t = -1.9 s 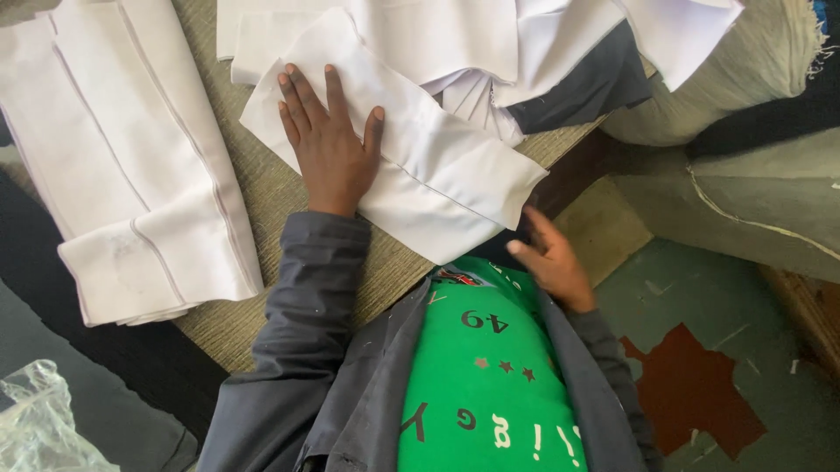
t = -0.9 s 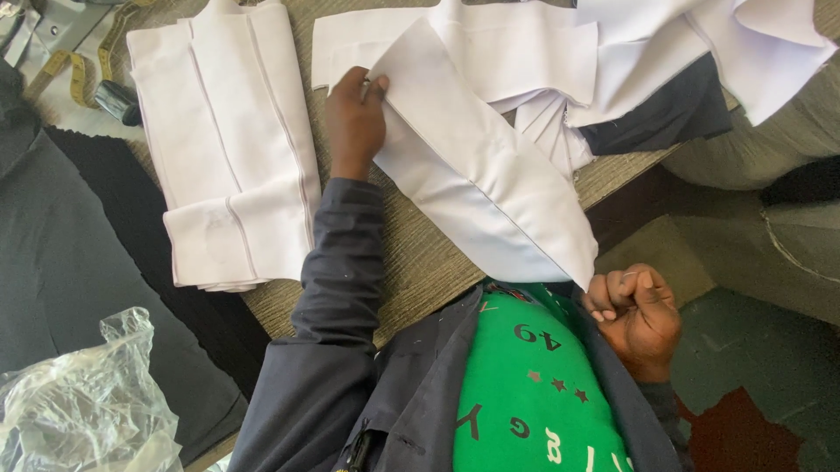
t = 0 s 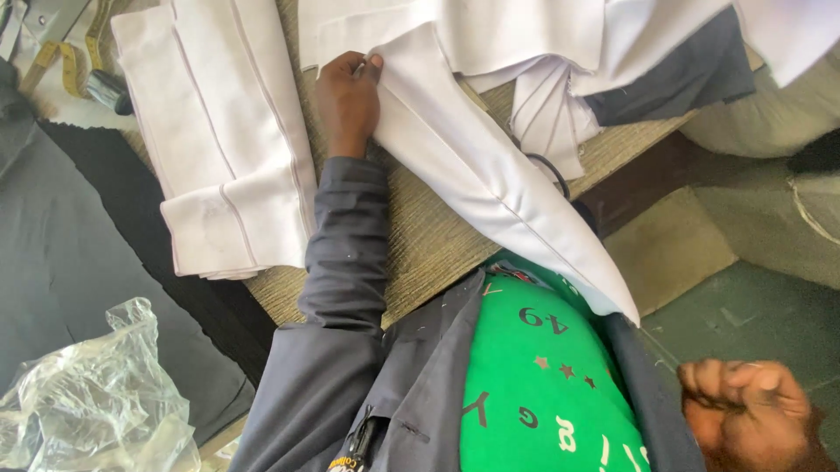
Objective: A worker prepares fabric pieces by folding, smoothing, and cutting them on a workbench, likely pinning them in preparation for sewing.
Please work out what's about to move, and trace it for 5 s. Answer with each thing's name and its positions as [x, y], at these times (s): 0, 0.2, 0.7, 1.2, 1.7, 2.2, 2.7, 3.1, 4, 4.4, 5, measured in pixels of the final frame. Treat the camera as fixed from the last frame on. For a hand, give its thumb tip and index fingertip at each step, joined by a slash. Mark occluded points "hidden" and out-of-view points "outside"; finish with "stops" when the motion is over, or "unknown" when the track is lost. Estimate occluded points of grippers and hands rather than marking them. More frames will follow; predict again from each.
white seamed fabric piece: [486, 177] [453, 134] [438, 137] [384, 157] [452, 147] [434, 117] [426, 129] [415, 141] [420, 164] [419, 165] [419, 183]
left hand: [379, 53]/[376, 81] [328, 47]/[321, 79] [328, 67]/[319, 57] [246, 83]/[268, 60] [260, 103]/[265, 84] [459, 174]/[436, 172] [422, 198]/[415, 203] [382, 215]/[375, 220] [411, 243]/[406, 245] [403, 241]/[400, 242] [394, 241]/[389, 240]
right hand: [765, 376]/[734, 391] [806, 387]/[789, 383] [652, 257]/[670, 235] [581, 177]/[589, 180] [711, 149]/[728, 129] [543, 159]/[550, 137] [455, 149]/[461, 138] [454, 148]/[458, 142] [434, 195]/[432, 199] [440, 196]/[432, 206] [447, 221]/[443, 230]

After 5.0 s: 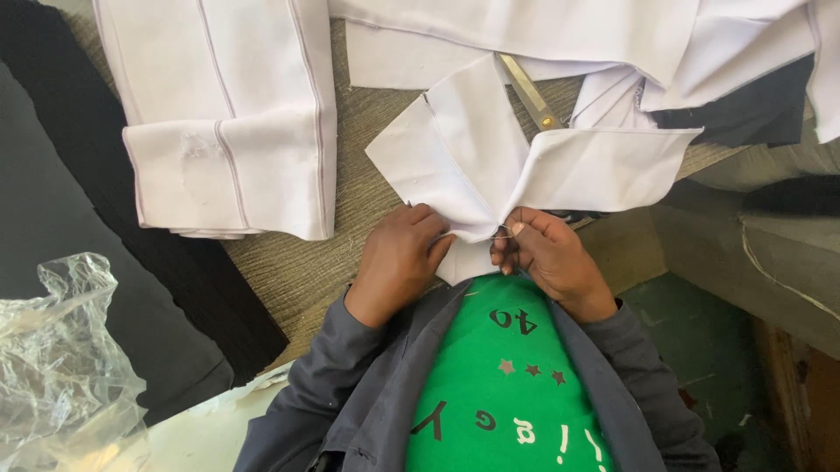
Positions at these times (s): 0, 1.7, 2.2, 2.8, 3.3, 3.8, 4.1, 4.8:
white seamed fabric piece: [492, 177] [503, 172] [502, 171] [516, 172] [495, 176] [515, 189] [534, 211] [493, 175]
left hand: [453, 238]/[444, 234] [488, 200]/[484, 150] [489, 199]/[485, 150] [491, 207]/[489, 158] [449, 135]/[415, 101] [437, 104]/[434, 113] [435, 105]/[429, 118] [401, 95]/[402, 104]
right hand: [512, 224]/[506, 234] outside unknown

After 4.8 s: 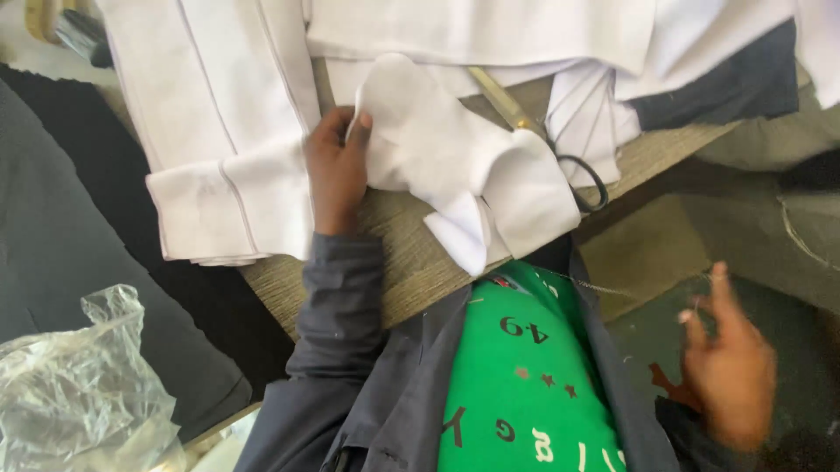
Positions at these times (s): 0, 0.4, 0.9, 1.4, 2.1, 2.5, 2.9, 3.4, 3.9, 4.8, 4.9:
white seamed fabric piece: [466, 170] [460, 183] [444, 216] [509, 247] [513, 279] [505, 276] [522, 278] [535, 303] [528, 313] [503, 279] [505, 276]
left hand: [365, 107]/[369, 116] [368, 183]/[368, 151] [404, 226]/[380, 174] [489, 332]/[497, 278] [460, 308]/[432, 292] [450, 287]/[426, 273] [500, 287]/[491, 275] [532, 281]/[529, 270] [521, 275]/[524, 269] [452, 262]/[435, 251] [454, 252]/[438, 242]
right hand: [692, 308]/[717, 274] [695, 266]/[749, 222] [703, 270]/[731, 251] [512, 323]/[516, 295] [593, 304]/[596, 289] [557, 307]/[564, 304] [526, 308]/[528, 295] [556, 308]/[558, 310] [556, 304]/[560, 304] [534, 296]/[537, 293] [534, 291]/[538, 291]

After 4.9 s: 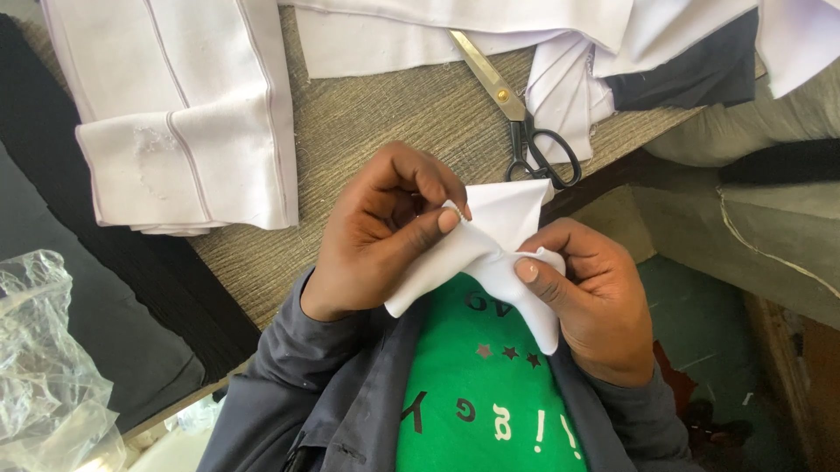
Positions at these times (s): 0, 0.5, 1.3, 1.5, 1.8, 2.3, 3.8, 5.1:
white seamed fabric piece: [496, 244] [513, 226] [498, 252] [497, 247] [487, 248] [496, 241] [484, 261] [489, 260]
left hand: [450, 212]/[433, 202] [503, 261]/[491, 257] [488, 256]/[484, 249] [482, 245]/[478, 247] [444, 210]/[436, 214] [478, 251]/[477, 256] [455, 234]/[448, 250] [470, 245]/[466, 248]
right hand: [520, 263]/[522, 264] [510, 261]/[509, 255] [505, 272]/[510, 267] [506, 266]/[509, 259] [512, 265]/[515, 257] [510, 274]/[510, 264] [511, 263]/[511, 253] [510, 268]/[523, 226]

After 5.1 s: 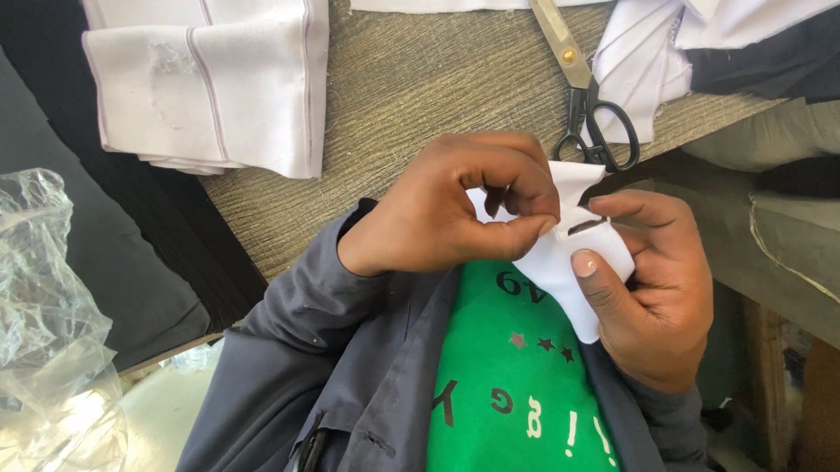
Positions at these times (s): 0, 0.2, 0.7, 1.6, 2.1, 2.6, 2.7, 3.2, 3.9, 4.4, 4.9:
white seamed fabric piece: [562, 243] [558, 249] [556, 253] [567, 245] [555, 211] [505, 117] [514, 126] [526, 120] [537, 79] [532, 95] [542, 105]
left hand: [549, 223]/[546, 225] [559, 226]/[555, 227] [569, 219]/[560, 229] [544, 263]/[542, 247] [528, 209]/[530, 186] [414, 100]/[411, 57] [406, 103]/[399, 61] [424, 79]/[408, 74] [410, 37]/[408, 13] [543, 33]/outside [544, 33]/outside
right hand: [579, 254]/[599, 208] [578, 250]/[593, 215] [581, 241]/[581, 242] [701, 264]/[697, 273] [651, 235]/[638, 205] [589, 190]/[591, 179] [592, 196]/[595, 187] [604, 214]/[594, 228] [553, 187]/[551, 198] [550, 201]/[542, 210] [547, 210]/[548, 227]

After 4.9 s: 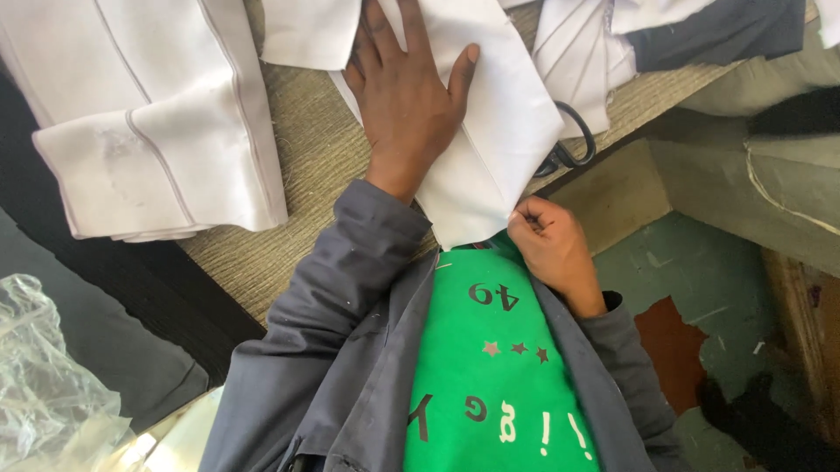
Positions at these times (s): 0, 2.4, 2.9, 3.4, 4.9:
white seamed fabric piece: [486, 118] hidden [440, 92] [426, 102] [441, 114]
right hand: [513, 218]/[516, 234] [592, 267]/[599, 236] [509, 205]/[509, 181] [496, 196]/[490, 186] [539, 187]/[543, 171]

